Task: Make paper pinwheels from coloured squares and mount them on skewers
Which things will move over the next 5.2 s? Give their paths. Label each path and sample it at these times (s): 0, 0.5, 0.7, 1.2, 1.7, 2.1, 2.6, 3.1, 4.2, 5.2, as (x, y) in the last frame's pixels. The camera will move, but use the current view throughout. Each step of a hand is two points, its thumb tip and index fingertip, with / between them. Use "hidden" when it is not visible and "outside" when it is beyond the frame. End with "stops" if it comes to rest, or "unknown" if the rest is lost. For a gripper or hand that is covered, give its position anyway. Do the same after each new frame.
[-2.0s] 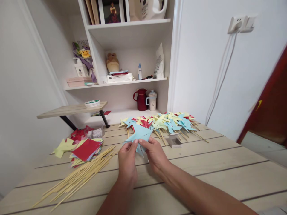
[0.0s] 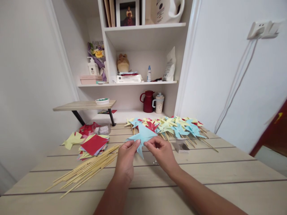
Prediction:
light blue paper pinwheel: (143, 137) (143, 137) (143, 137) (142, 139) (148, 143) (148, 144) (151, 136) (148, 140) (138, 140) (143, 140)
left hand: (142, 141)/(141, 142) (143, 141)/(140, 142) (143, 141)/(141, 142) (140, 141)/(140, 144) (145, 145)/(147, 149) (145, 146)/(147, 151) (147, 141)/(140, 133) (147, 141)/(144, 139) (138, 140)/(138, 139) (143, 140)/(140, 140)
right hand: (145, 143)/(150, 149) (146, 142)/(151, 149) (145, 142)/(151, 149) (151, 138)/(154, 127) (148, 145)/(148, 141) (149, 145)/(149, 144) (152, 135)/(152, 135) (148, 140)/(147, 139) (145, 144)/(145, 147) (147, 142)/(149, 146)

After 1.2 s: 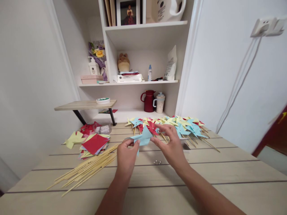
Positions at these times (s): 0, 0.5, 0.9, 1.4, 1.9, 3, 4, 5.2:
light blue paper pinwheel: (143, 138) (149, 143) (149, 143) (152, 136) (149, 140) (138, 139) (143, 140) (143, 139)
left hand: (140, 141)/(140, 143) (146, 145)/(148, 149) (146, 146)/(147, 151) (148, 140)/(140, 132) (147, 141)/(145, 139) (138, 139)/(138, 138) (143, 140)/(141, 139) (143, 140)/(140, 140)
right hand: (152, 137)/(154, 126) (149, 145)/(149, 141) (150, 145)/(150, 143) (153, 135)/(152, 134) (149, 140)/(147, 138) (146, 144)/(146, 146) (148, 141)/(149, 145) (148, 141)/(151, 146)

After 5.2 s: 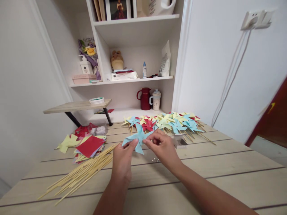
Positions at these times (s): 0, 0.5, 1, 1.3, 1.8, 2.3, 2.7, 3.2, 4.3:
light blue paper pinwheel: (139, 138) (139, 139) (132, 138) (135, 137) (139, 138) (146, 137) (145, 139) (145, 142) (132, 136)
left hand: (139, 139)/(136, 139) (140, 139)/(138, 138) (132, 137)/(133, 137) (135, 137)/(137, 136) (140, 139)/(139, 136) (136, 138)/(129, 130) (143, 145)/(140, 140) (144, 144)/(141, 143) (134, 138)/(131, 138)
right hand: (144, 140)/(147, 145) (143, 140)/(147, 146) (150, 133)/(151, 124) (137, 148)/(135, 138) (141, 141)/(140, 140) (146, 137)/(145, 137) (148, 139)/(148, 142) (146, 142)/(147, 146) (155, 145)/(155, 146)

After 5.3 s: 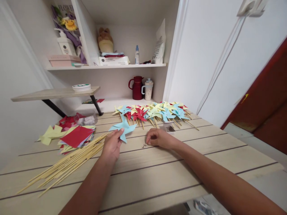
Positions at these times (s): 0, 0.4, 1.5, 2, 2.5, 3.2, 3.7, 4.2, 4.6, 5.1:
light blue paper pinwheel: (124, 127) (124, 128) (125, 129) (125, 129) (125, 129) (123, 128) (128, 126) (131, 125) stops
small metal thumbtack: hidden hidden hidden hidden hidden (130, 130) (135, 129) (134, 130) stops
left hand: (124, 130)/(121, 130) (126, 130)/(122, 130) (126, 130)/(124, 130) (126, 130)/(124, 130) (127, 130)/(124, 131) (125, 129)/(124, 131) (129, 128)/(127, 131) (131, 128)/(129, 130) stops
right hand: (149, 143)/(147, 144) (149, 149)/(149, 149) (147, 151)/(145, 150) (148, 152)/(146, 151) (147, 151)/(147, 153) (130, 130)/(131, 131) (136, 128)/(136, 129) (134, 129)/(134, 131) stops

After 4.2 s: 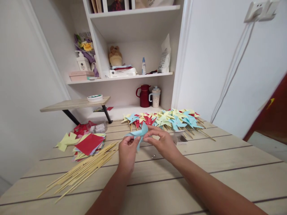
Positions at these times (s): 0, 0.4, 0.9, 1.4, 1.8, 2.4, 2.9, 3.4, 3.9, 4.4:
right hand: (144, 138)/(144, 140) (144, 139)/(145, 142) (145, 138)/(145, 141) (146, 138)/(146, 141) (146, 138)/(146, 142) (145, 136)/(147, 135) (145, 135)/(144, 128) (145, 136)/(146, 138) (144, 136)/(145, 136) (145, 136)/(148, 138)

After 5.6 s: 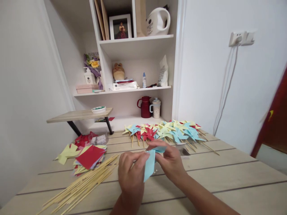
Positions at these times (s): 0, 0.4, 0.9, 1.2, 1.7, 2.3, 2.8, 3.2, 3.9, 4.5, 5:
light blue paper pinwheel: (152, 157) (152, 160) (150, 157) (149, 154) (144, 148) (149, 152) (151, 154) (152, 156) (157, 143) stops
left hand: (145, 160)/(151, 154) (147, 161)/(153, 157) (144, 158)/(147, 154) (145, 154)/(148, 153) (142, 147)/(142, 147) (145, 152)/(145, 150) (144, 153)/(144, 150) (145, 155)/(148, 152) (110, 144)/(113, 143) (122, 160)/(121, 162) (128, 154)/(127, 156)
right hand: (150, 152)/(148, 147) (151, 152)/(149, 154) (153, 151)/(151, 153) (151, 151)/(150, 152) (148, 150)/(147, 148) (151, 149)/(149, 152) (155, 151)/(150, 151) (157, 152)/(151, 152) (159, 143)/(159, 141) (158, 143)/(158, 142) (156, 143)/(157, 141)

